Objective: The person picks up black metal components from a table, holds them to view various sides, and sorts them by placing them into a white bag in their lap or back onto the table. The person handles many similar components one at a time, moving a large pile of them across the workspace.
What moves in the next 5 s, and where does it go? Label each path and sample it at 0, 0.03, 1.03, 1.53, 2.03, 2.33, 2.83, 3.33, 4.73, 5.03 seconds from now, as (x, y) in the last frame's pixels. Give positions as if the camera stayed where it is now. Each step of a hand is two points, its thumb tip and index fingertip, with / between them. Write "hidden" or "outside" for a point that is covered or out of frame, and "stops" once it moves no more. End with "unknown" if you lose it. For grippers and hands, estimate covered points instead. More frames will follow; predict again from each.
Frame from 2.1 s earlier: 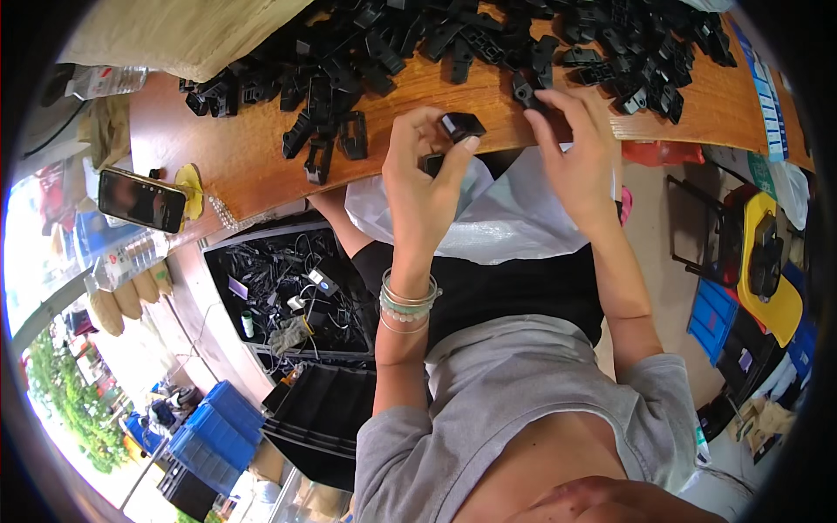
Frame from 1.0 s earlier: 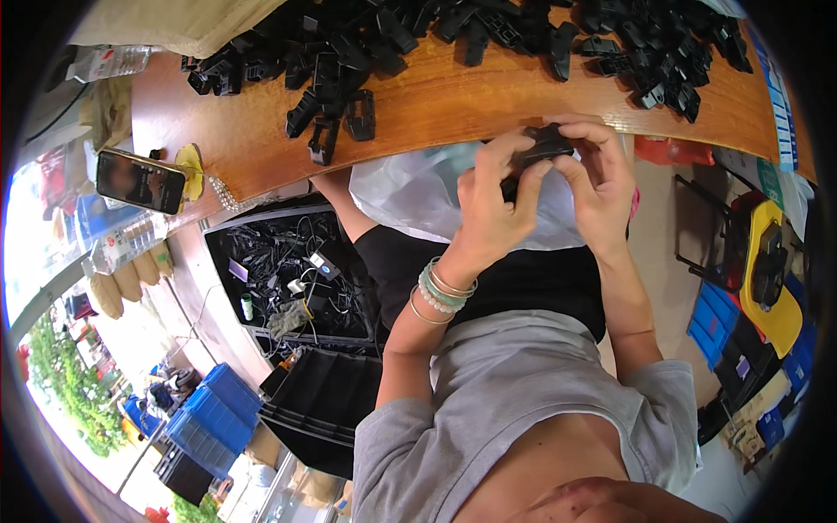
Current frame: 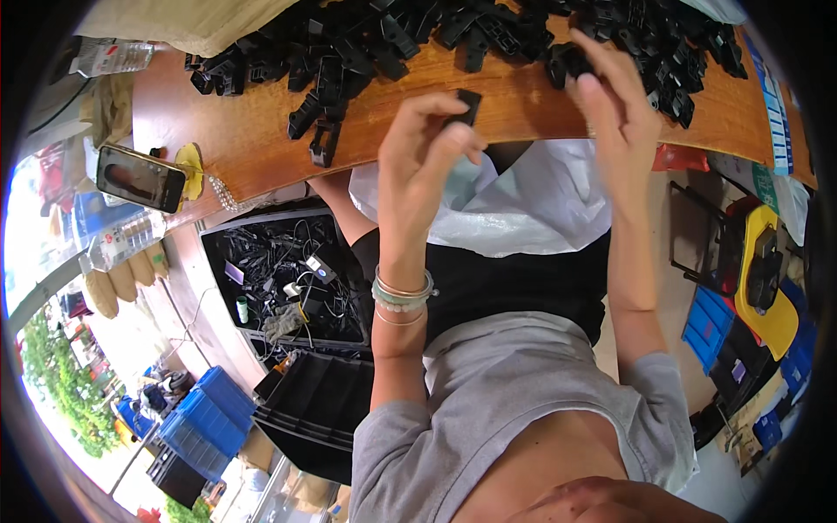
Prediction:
black buckle frame: (464, 110) (471, 114) (487, 139) hidden hidden hidden hidden hidden hidden hidden
black buckle lever: (565, 63) (563, 65) (511, 134) hidden hidden hidden hidden hidden hidden hidden
black buckle frame: (324, 143) (324, 143) (324, 143) (324, 143) (346, 144) (460, 137) (487, 143) (510, 142) hidden hidden
black buckle lever: hidden hidden (556, 65) (556, 65) (566, 76) (509, 120) (540, 125) (528, 127) hidden hidden
black buckle lever: hidden hidden hidden hidden hidden hidden hidden hidden (506, 92) (497, 110)
left hand: (462, 125)/(447, 107) (475, 131)/(460, 106) (508, 147)/(497, 107) (370, 156)/(375, 161) (355, 136)/(334, 128) (474, 133)/(462, 106) (520, 143)/(495, 99) (518, 149)/(514, 106) (491, 107)/(472, 81) (497, 124)/(487, 90)
right hand: (578, 78)/(572, 39) (570, 89)/(565, 49) (523, 144)/(507, 118) (571, 94)/(557, 69) (567, 81)/(566, 54) (528, 125)/(514, 100) (544, 142)/(543, 108) (532, 144)/(520, 89) (518, 109)/(517, 77) (512, 115)/(500, 82)

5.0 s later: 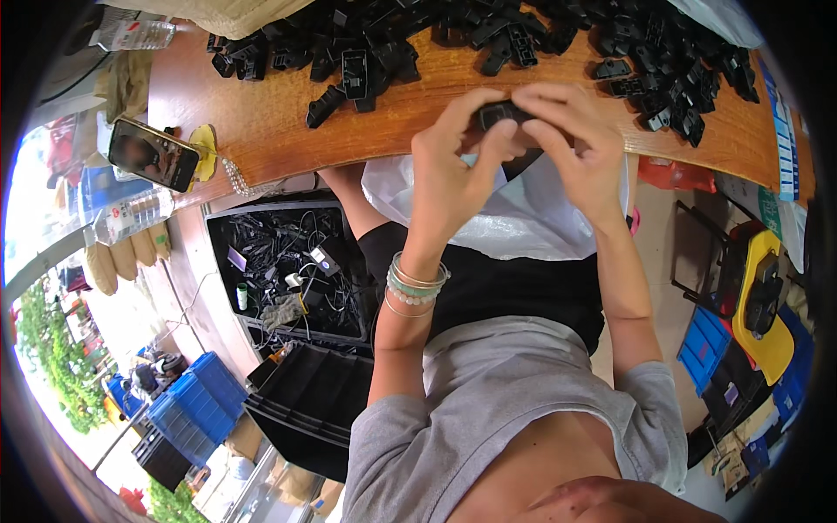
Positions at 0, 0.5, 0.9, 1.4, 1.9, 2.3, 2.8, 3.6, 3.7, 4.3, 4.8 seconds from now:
black buckle frame: hidden hidden (469, 49) (478, 55) (496, 102) (495, 96) (524, 124) hidden hidden hidden hidden
black buckle lever: (521, 46) (528, 51) (543, 65) (552, 69) (518, 85) (519, 91) (543, 121) hidden hidden hidden hidden
black buckle frame: hidden hidden hidden hidden (453, 61) (453, 61) (453, 61) (483, 92) (490, 95) (519, 114) hidden
black buckle lever: hidden hidden (514, 61) (514, 61) (514, 61) (514, 61) (514, 61) (552, 74) (549, 80) (540, 103) hidden
left hand: (510, 128)/(502, 95) (449, 23)/(456, 44) (468, 79)/(475, 72) (477, 76)/(470, 67) (504, 113)/(484, 75) (503, 109)/(488, 86) (518, 136)/(489, 128) (493, 96)/(491, 75) (501, 101)/(499, 82) (527, 121)/(528, 84) (444, 21)/(434, 23)
right hand: (525, 120)/(516, 88) (524, 64)/(528, 44) (548, 82)/(556, 68) (557, 84)/(569, 74) (533, 98)/(531, 75) (531, 104)/(516, 85) (541, 135)/(540, 105) (565, 87)/(561, 62) (559, 98)/(550, 70) (538, 119)/(531, 80) (491, 53)/(508, 45)

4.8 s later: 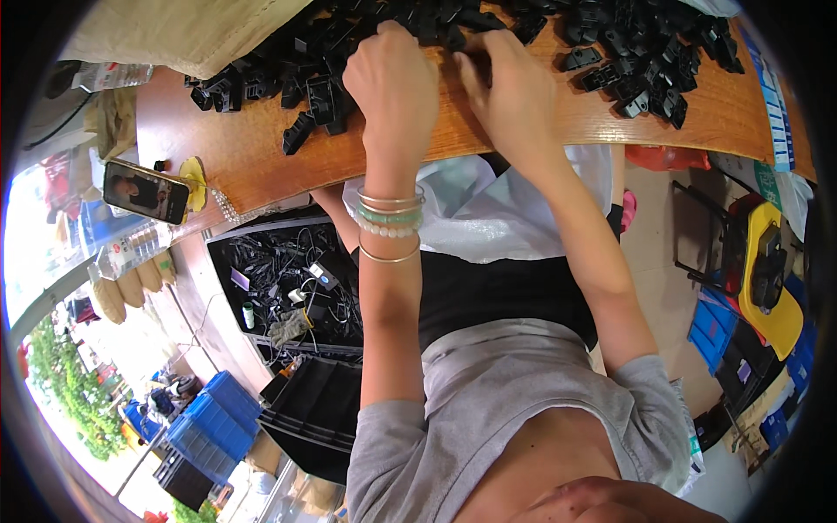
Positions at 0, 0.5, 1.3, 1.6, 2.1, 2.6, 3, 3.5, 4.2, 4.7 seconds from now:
black buckle frame: hidden (439, 83) (490, 129) (510, 189) hidden hidden hidden hidden hidden hidden
black buckle lever: (471, 46) (456, 65) (510, 118) (514, 183) hidden hidden hidden hidden hidden hidden
black buckle piece: hidden hidden hidden hidden hidden hidden hidden hidden (453, 84) (464, 121)
left hand: (406, 32)/(397, 35) (451, 90)/(437, 68) (500, 134)/(493, 101) (484, 105)/(481, 97) (456, 29)/(454, 23) (437, 28)/(436, 23) outside (491, 57)/(478, 23) (433, 76)/(445, 43) (473, 124)/(466, 86)
right hand: (456, 58)/(473, 48) (471, 78)/(475, 59) (518, 116)/(513, 82) (516, 67)/(521, 50) (613, 186)/(613, 180) (729, 171)/(731, 162) (542, 18)/outside (515, 33)/(514, 4) (470, 103)/(466, 61) (488, 137)/(481, 97)

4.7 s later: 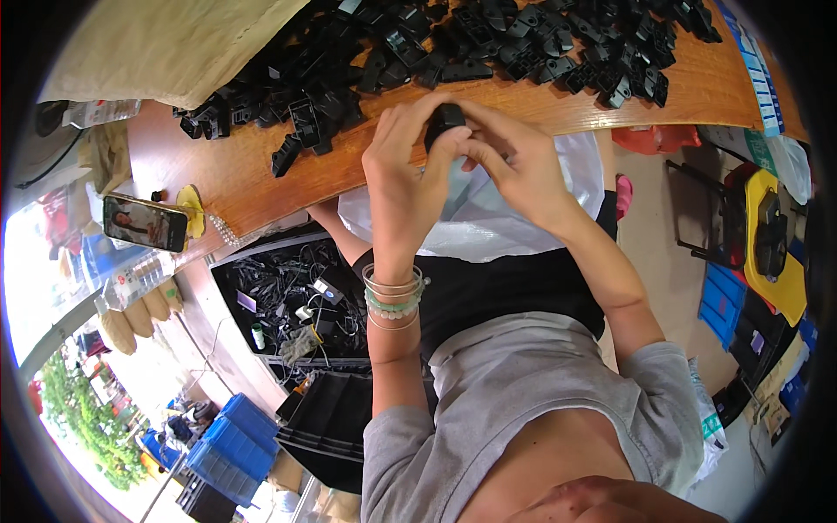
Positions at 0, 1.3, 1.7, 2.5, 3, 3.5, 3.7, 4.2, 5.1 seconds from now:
black buckle frame: hidden hidden (394, 60) (466, 122) (463, 128) hidden hidden hidden hidden
black buckle lever: hidden (463, 72) (462, 81) (479, 104) (476, 113) hidden hidden hidden hidden
black buckle frame: hidden hidden hidden hidden hidden hidden hidden (407, 88) (434, 107)
black buckle lever: hidden hidden hidden hidden hidden hidden hidden (472, 72) (458, 100)
left hand: (454, 128)/(443, 91) (487, 139)/(478, 102) (385, 48)/(392, 40) (480, 129)/(468, 110) (476, 134)/(460, 90) (486, 162)/(474, 132) (425, 74)/(413, 54) (425, 101)/(398, 95) (439, 104)/(434, 82)
right hand: (471, 138)/(459, 99) (495, 130)/(476, 92) (464, 82)/(457, 62) (500, 110)/(489, 86) (486, 134)/(474, 86) (512, 137)/(496, 117) (461, 85)/(445, 65) (472, 90)/(461, 69) (464, 99)/(452, 67)

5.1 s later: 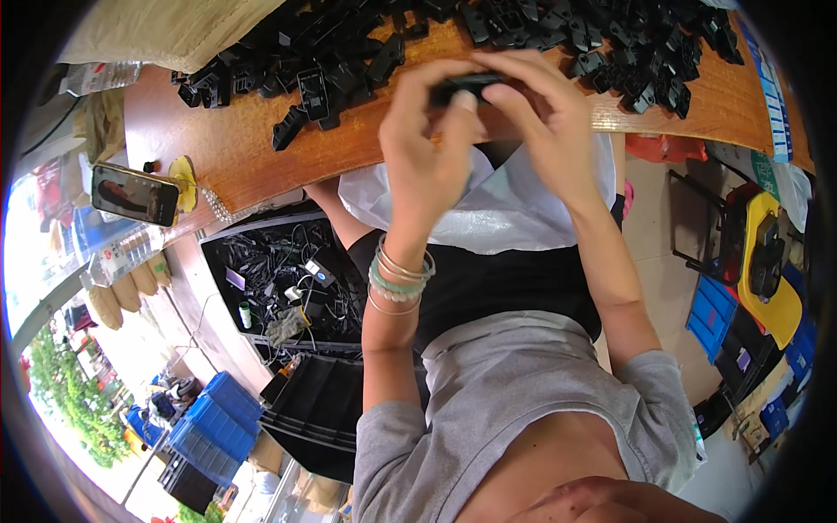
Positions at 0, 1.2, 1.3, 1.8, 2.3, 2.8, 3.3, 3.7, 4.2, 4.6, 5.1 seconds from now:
black buckle frame: hidden (464, 102) (471, 101) (486, 116) hidden hidden hidden hidden hidden hidden hidden
black buckle lever: hidden (494, 77) (493, 90) (505, 104) hidden hidden hidden hidden hidden hidden hidden
black buckle lever: hidden hidden hidden hidden (536, 41) (514, 53) (485, 84) hidden hidden hidden hidden
black buckle frame: hidden hidden hidden hidden hidden (412, 16) (412, 16) (412, 16) (435, 39) (452, 58) (481, 98)
black buckle lever: hidden hidden hidden hidden hidden hidden hidden hidden (503, 2) (519, 18) (501, 87)
left hand: (461, 87)/(458, 64) (476, 110)/(458, 71) (485, 116)/(467, 78) (487, 121)/(479, 92) outside (461, 91)/(441, 63) (475, 96)/(463, 64) (400, 14)/(412, 26) (453, 31)/(437, 35) (461, 66)/(433, 54) (491, 118)/(477, 91)
right hand: (487, 85)/(478, 50) (514, 77)/(508, 57) (509, 84)/(503, 72) (502, 116)/(499, 78) (548, 50)/(538, 25) (520, 56)/(510, 22) (487, 90)/(480, 62) outside (530, 0)/outside (542, 21)/outside (510, 90)/(497, 67)

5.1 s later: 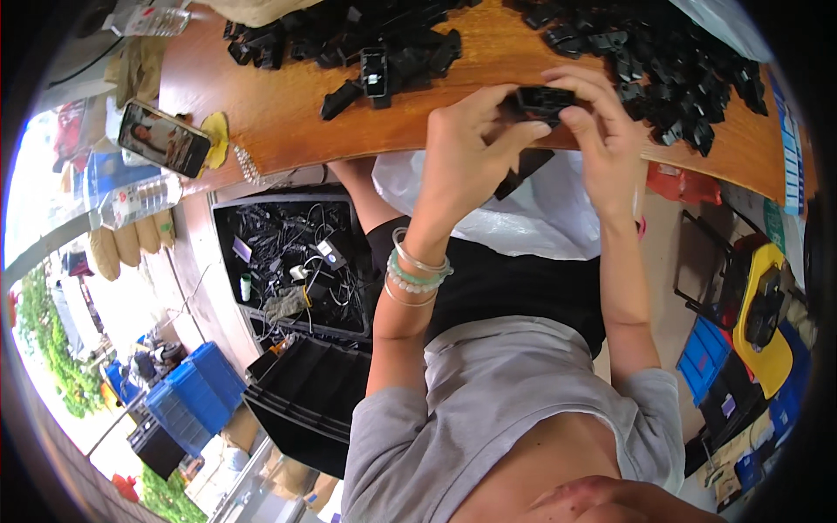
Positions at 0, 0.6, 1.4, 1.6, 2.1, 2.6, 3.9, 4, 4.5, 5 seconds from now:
black buckle frame: (534, 105) (547, 127) hidden hidden hidden hidden hidden hidden hidden hidden
black buckle lever: (552, 99) (557, 122) hidden hidden hidden hidden hidden hidden hidden hidden
black buckle frame: hidden hidden hidden hidden hidden (505, 112) (534, 135) (522, 134) hidden hidden
black buckle lever: hidden hidden hidden (564, 75) (575, 79) (555, 94) (555, 127) (542, 130) hidden hidden
black buckle frame: hidden hidden hidden hidden hidden (442, 70) (442, 70) (442, 70) (432, 82) (514, 118)
black buckle lever: hidden hidden hidden hidden hidden hidden hidden hidden (544, 72) (533, 107)
black buckle frame: (340, 99) (340, 99) (385, 83) (385, 81) (393, 78) stops
left hand: (538, 125)/(528, 99) (538, 132)/(538, 95) (523, 87)/(479, 23) (511, 105)/(470, 59) (492, 35)/(483, 22) (514, 130)/(502, 93) (533, 143)/(535, 107) (523, 139)/(523, 118) (449, 77)/(437, 69) (529, 142)/(523, 113)
right hand: (560, 103)/(551, 80) (549, 134)/(549, 93) (574, 76)/(565, 47) (571, 87)/(569, 64) (575, 85)/(587, 64) (579, 99)/(576, 79) (550, 132)/(543, 99) (552, 130)/(545, 101) (553, 75)/(556, 57) (549, 119)/(550, 102)

